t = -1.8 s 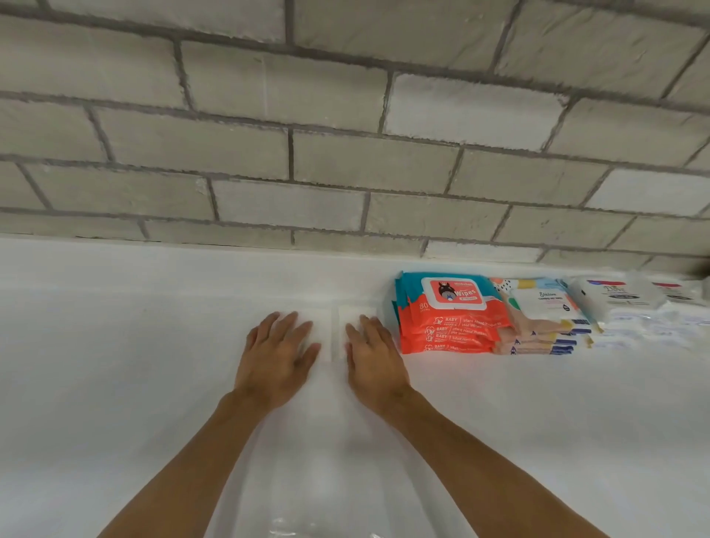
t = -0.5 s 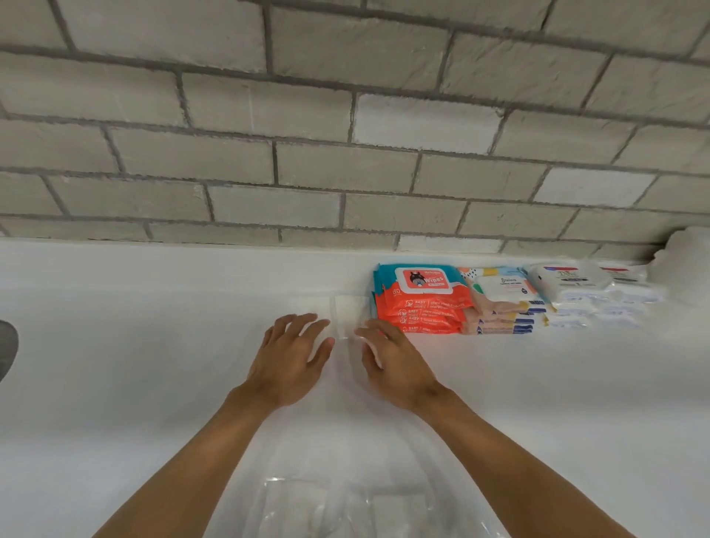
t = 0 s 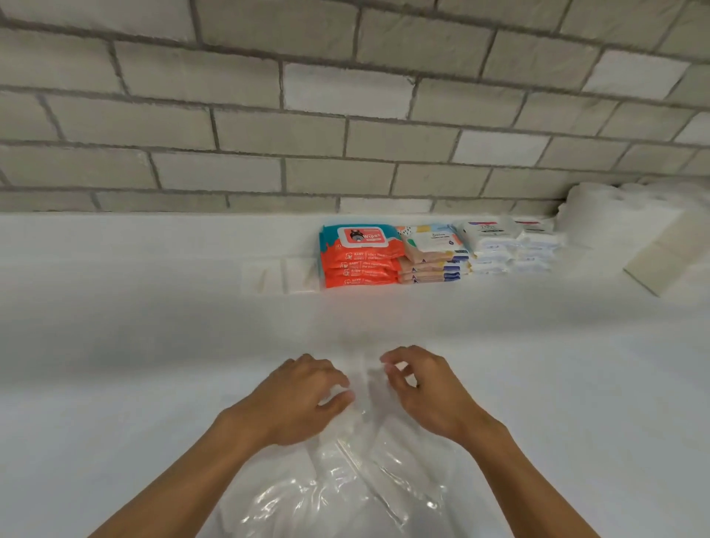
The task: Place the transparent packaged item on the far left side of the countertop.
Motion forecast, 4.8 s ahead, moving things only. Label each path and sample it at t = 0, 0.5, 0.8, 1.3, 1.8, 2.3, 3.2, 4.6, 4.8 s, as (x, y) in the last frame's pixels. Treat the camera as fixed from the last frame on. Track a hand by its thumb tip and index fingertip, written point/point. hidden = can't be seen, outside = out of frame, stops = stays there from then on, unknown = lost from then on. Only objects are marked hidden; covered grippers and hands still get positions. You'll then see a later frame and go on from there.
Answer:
clear-wrapped white tissue packet: (405, 457) (405, 457) (419, 446) (380, 413) (334, 398) (311, 386) (248, 278) (265, 274) (264, 273)
clear-wrapped white tissue packet: hidden hidden (401, 499) (401, 499) (401, 499) (388, 450) (305, 261) (299, 264) (299, 264)
left hand: (354, 389)/(351, 382) (380, 433)/(383, 409) (379, 423)/(378, 395) (378, 402)/(386, 401) (334, 389)/(337, 392) (311, 378)/(314, 375) (247, 274)/(244, 266) (278, 283)/(251, 268) (276, 280)/(240, 259)
right hand: (387, 365)/(378, 359) (394, 478)/(413, 399) (411, 445)/(431, 440) (395, 399)/(385, 395) (374, 450)/(382, 410) (374, 471)/(390, 423) (321, 261)/(317, 250) (295, 286)/(296, 267) (296, 285)/(292, 269)

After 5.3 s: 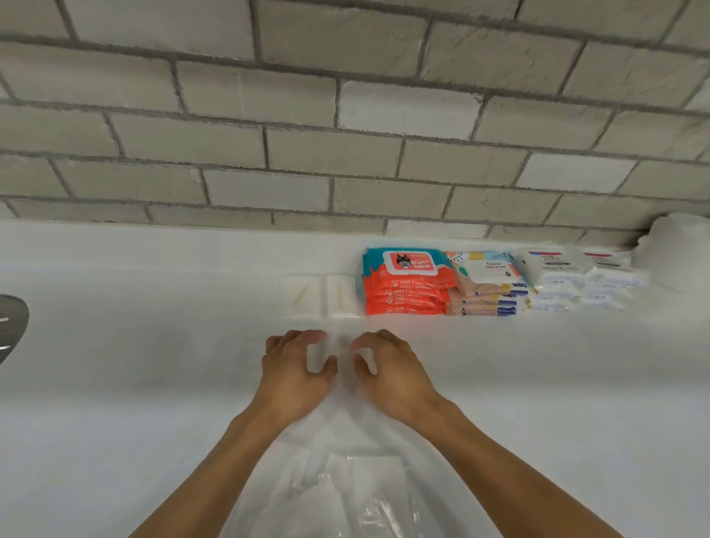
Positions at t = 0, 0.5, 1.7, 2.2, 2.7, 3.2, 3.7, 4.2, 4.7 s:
clear-wrapped white tissue packet: hidden (309, 529) (285, 481) (282, 424) (285, 313) (292, 289) (300, 295) (296, 299) (302, 294)
clear-wrapped white tissue packet: hidden (377, 516) (393, 472) (381, 412) (359, 306) (334, 286) (329, 291) (334, 288) (340, 289)
left hand: (334, 351)/(323, 326) (339, 505)/(331, 464) (298, 466)/(282, 430) (280, 416)/(275, 379) (283, 310)/(272, 295) (293, 279)/(271, 264) (297, 285)/(276, 278) (307, 313)/(281, 283) (311, 313)/(300, 290)
right hand: (355, 354)/(349, 341) (363, 515)/(378, 458) (396, 489)/(410, 434) (390, 409)/(400, 378) (368, 295)/(394, 260) (345, 278)/(339, 259) (331, 288)/(335, 259) (320, 311)/(318, 289) (344, 320)/(338, 292)

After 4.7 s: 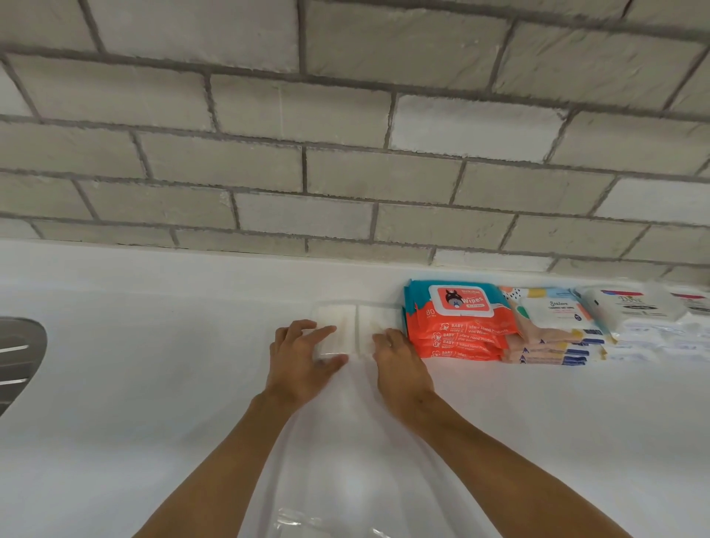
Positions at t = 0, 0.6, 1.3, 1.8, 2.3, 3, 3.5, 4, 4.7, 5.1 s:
clear-wrapped white tissue packet: outside outside outside outside outside outside (320, 513) outside outside outside
left hand: (346, 353)/(334, 325) (344, 361)/(332, 346) (348, 419)/(357, 413) outside outside outside outside outside outside outside
right hand: (383, 363)/(376, 328) (387, 367)/(381, 329) (406, 440)/(391, 415) outside/(432, 535) outside/(443, 529) outside outside outside outside outside

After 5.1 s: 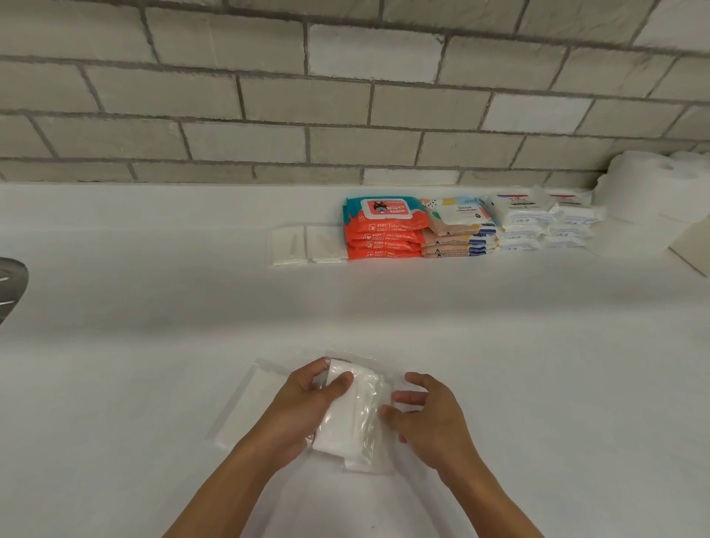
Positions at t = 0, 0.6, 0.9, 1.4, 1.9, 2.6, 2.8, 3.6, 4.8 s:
clear-wrapped white tissue packet: (346, 410) (333, 385) (310, 345) (269, 268) (289, 246) (289, 246) (292, 245) (288, 241) (288, 241)
clear-wrapped white tissue packet: (377, 427) (376, 392) (358, 348) (338, 262) (319, 239) (325, 241) stops
left hand: (354, 375)/(361, 373) (340, 345)/(330, 338) (310, 308)/(314, 311) (259, 249)/(263, 247) (279, 228)/(272, 224) (297, 249)/(266, 221) (298, 257)/(280, 223) (293, 254)/(283, 221) (285, 416)/(254, 364)
right hand: (380, 405)/(402, 372) (370, 384)/(369, 375) (356, 341)/(358, 339) (339, 252)/(353, 228) (323, 224)/(326, 204) (307, 262)/(307, 241) (321, 260)/(311, 236) (319, 250)/(316, 241) (318, 405)/(366, 347)

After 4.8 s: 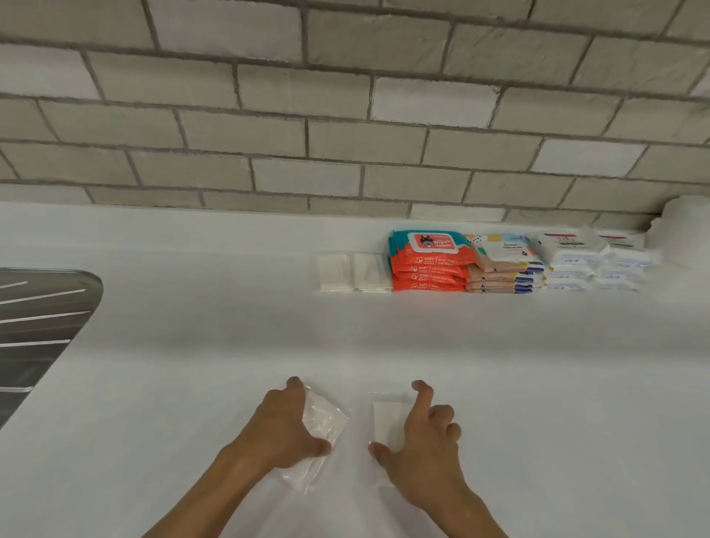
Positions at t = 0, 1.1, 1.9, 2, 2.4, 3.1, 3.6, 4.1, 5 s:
clear-wrapped white tissue packet: (315, 436) (316, 300) (334, 277) (336, 278) (332, 277) (331, 275) (324, 274) (322, 268) (225, 269)
clear-wrapped white tissue packet: (392, 433) (373, 308) (361, 268) (362, 267) (367, 265) (371, 271) stops
left hand: (335, 446)/(303, 389) (309, 288)/(310, 294) (328, 258)/(305, 252) (332, 260)/(308, 255) (332, 263)/(310, 260) (324, 265)/(309, 268) (313, 265)/(302, 265) (307, 266)/(300, 270) (200, 260)/(201, 261)
right hand: (368, 437)/(416, 380) (369, 295)/(381, 278) (361, 258)/(366, 239) (359, 269)/(364, 243) (360, 270)/(360, 264) (344, 290)/(344, 294) (324, 285)/(338, 279) (321, 265)/(331, 267) (221, 268)/(239, 256)

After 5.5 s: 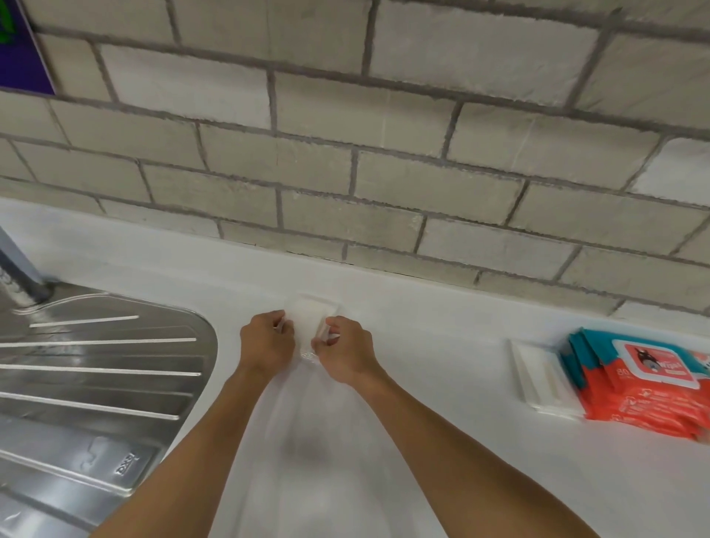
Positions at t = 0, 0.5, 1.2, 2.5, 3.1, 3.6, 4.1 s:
clear-wrapped white tissue packet: (546, 379) (546, 379) (546, 379) (535, 376) (530, 371) (516, 375) (477, 372)
left hand: (285, 321)/(286, 319) (283, 319)/(271, 314) (447, 373)/(433, 339) (527, 380)/(496, 359) (520, 373)/(502, 361) (507, 370)/(499, 362) (457, 367)/(461, 385)
right hand: (317, 338)/(326, 323) (326, 339)/(333, 317) (479, 419)/(472, 388) (562, 424)/(558, 411) (548, 394)/(558, 376) (529, 382)/(538, 383) (497, 384)/(502, 369)

